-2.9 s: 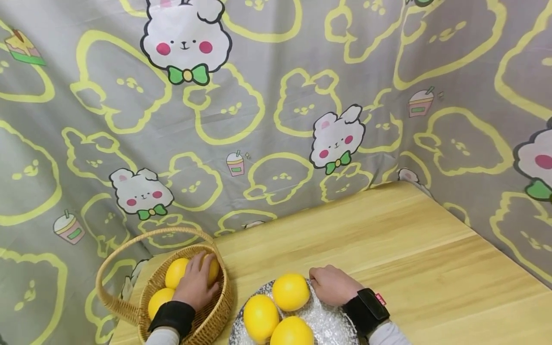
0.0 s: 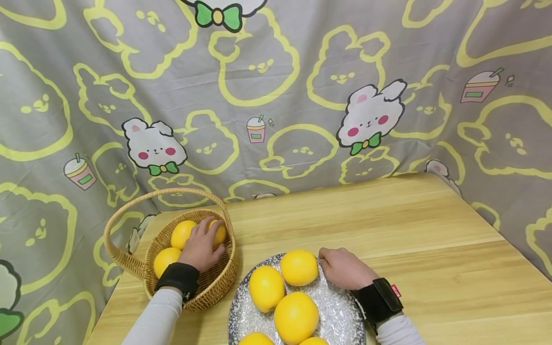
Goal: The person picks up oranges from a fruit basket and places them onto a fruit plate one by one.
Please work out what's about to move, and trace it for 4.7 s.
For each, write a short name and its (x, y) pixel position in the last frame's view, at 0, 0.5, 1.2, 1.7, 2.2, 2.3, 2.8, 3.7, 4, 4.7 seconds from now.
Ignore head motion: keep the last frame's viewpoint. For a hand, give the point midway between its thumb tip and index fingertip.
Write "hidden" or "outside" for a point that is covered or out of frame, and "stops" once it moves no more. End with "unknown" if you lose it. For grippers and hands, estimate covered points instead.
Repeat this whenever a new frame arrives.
oval yellow orange: (216, 232) (215, 232) (217, 238) (217, 238) (218, 241) (218, 241) (219, 243) (220, 243) (220, 244) (221, 248)
left hand: (228, 234) (228, 234) (229, 238) (229, 239) (230, 240) (230, 240) (232, 242) (233, 243) (232, 243) (233, 248)

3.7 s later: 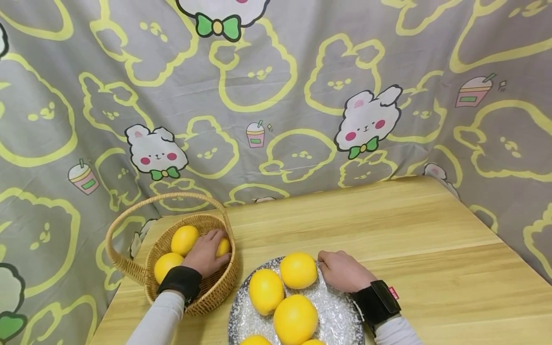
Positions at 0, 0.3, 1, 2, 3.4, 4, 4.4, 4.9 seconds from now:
oval yellow orange: (220, 246) (220, 247) (221, 251) (220, 253) (214, 267) (210, 276) (207, 279) (203, 282)
left hand: (233, 246) (232, 246) (233, 251) (232, 255) (227, 272) (224, 283) (222, 283) (220, 287)

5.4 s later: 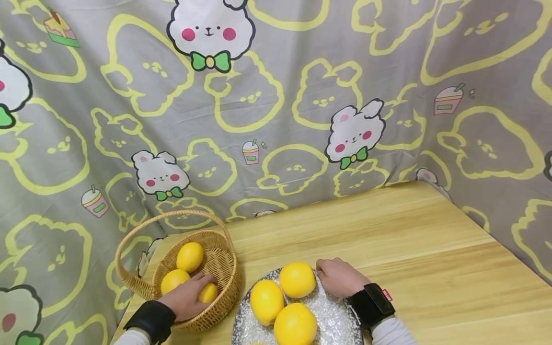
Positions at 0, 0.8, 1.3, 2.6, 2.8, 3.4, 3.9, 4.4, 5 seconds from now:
oval yellow orange: (205, 292) (205, 290) (207, 289) (203, 285) (203, 291) (220, 304) (232, 314) (237, 316) (242, 321)
left hand: (224, 297) (224, 294) (225, 293) (224, 285) (224, 290) (243, 306) (254, 317) (260, 321) (263, 315)

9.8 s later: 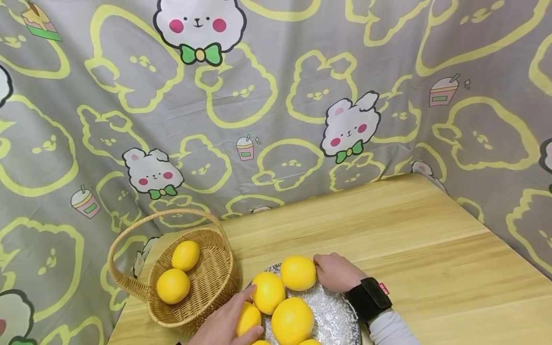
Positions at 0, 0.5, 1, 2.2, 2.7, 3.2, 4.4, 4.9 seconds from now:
left hand: (265, 307) (265, 306) (265, 307) (208, 264) (189, 270) (196, 281) (202, 285) (201, 286)

